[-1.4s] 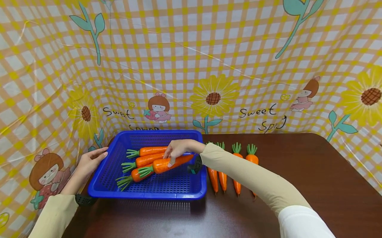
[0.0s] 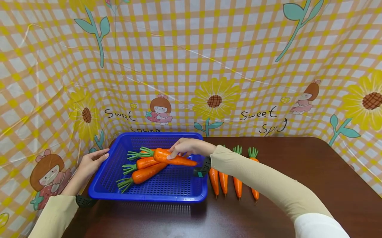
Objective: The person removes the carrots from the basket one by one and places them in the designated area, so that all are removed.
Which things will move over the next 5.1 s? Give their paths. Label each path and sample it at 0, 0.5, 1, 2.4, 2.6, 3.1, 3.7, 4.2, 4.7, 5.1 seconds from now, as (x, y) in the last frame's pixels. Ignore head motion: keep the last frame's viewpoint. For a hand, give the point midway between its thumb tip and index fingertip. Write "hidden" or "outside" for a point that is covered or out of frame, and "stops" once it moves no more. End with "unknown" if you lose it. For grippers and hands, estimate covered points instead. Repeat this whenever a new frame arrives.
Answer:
orange carrot with green top: (170, 157) (172, 157) (176, 156) (185, 154) (189, 153) (196, 153) (206, 153) (214, 156) (223, 158) (229, 160)
right hand: (178, 155) (181, 154) (184, 153) (194, 150) (198, 150) (205, 148) (214, 148) (222, 152) (231, 152) (235, 154)

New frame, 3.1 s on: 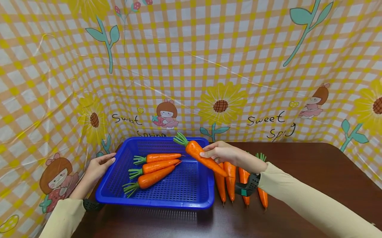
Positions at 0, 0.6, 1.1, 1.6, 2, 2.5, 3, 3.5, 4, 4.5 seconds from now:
orange carrot with green top: (202, 156) (212, 157) (220, 160) (230, 162) (235, 164) (238, 166) (244, 168) (253, 172) (262, 176) (271, 180)
right hand: (211, 151) (221, 151) (228, 156) (238, 156) (241, 158) (245, 160) (252, 161) (261, 166) (271, 169) (280, 172)

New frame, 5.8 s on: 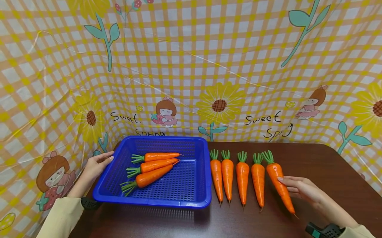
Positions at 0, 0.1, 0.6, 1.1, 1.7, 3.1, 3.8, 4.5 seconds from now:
orange carrot with green top: (280, 185) (280, 185) (282, 188) (282, 186) (278, 185) (270, 181) stops
right hand: (291, 177) (292, 178) (289, 182) (287, 181) (289, 178) (288, 176) (290, 166) (274, 155)

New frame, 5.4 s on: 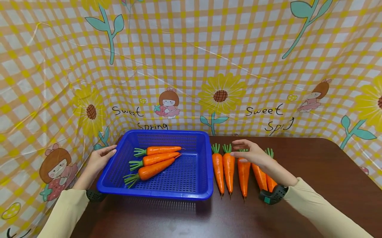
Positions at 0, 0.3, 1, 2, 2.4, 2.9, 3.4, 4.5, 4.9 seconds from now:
right hand: (241, 146) (232, 146) (216, 147) (195, 142) (187, 142) (176, 141) (171, 147) (167, 154) (169, 154)

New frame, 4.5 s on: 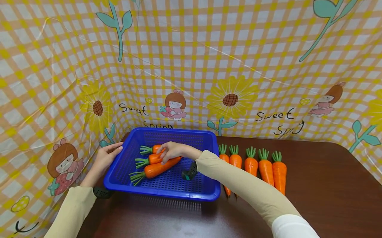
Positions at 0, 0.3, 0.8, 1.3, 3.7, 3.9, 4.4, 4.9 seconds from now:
right hand: (171, 159) (172, 159) (173, 163) (171, 170) (174, 174) (173, 172) (173, 169) (175, 164)

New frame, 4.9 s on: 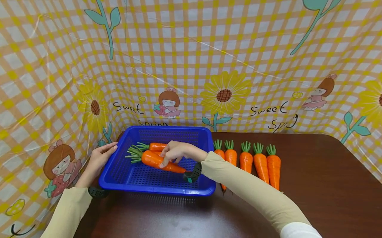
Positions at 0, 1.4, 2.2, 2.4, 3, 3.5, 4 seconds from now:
orange carrot with green top: (159, 163) (168, 149) (179, 146) (182, 146) (193, 147) (200, 150) (208, 150)
right hand: (170, 161) (178, 148) (189, 145) (192, 146) (203, 146) (211, 148) (219, 148)

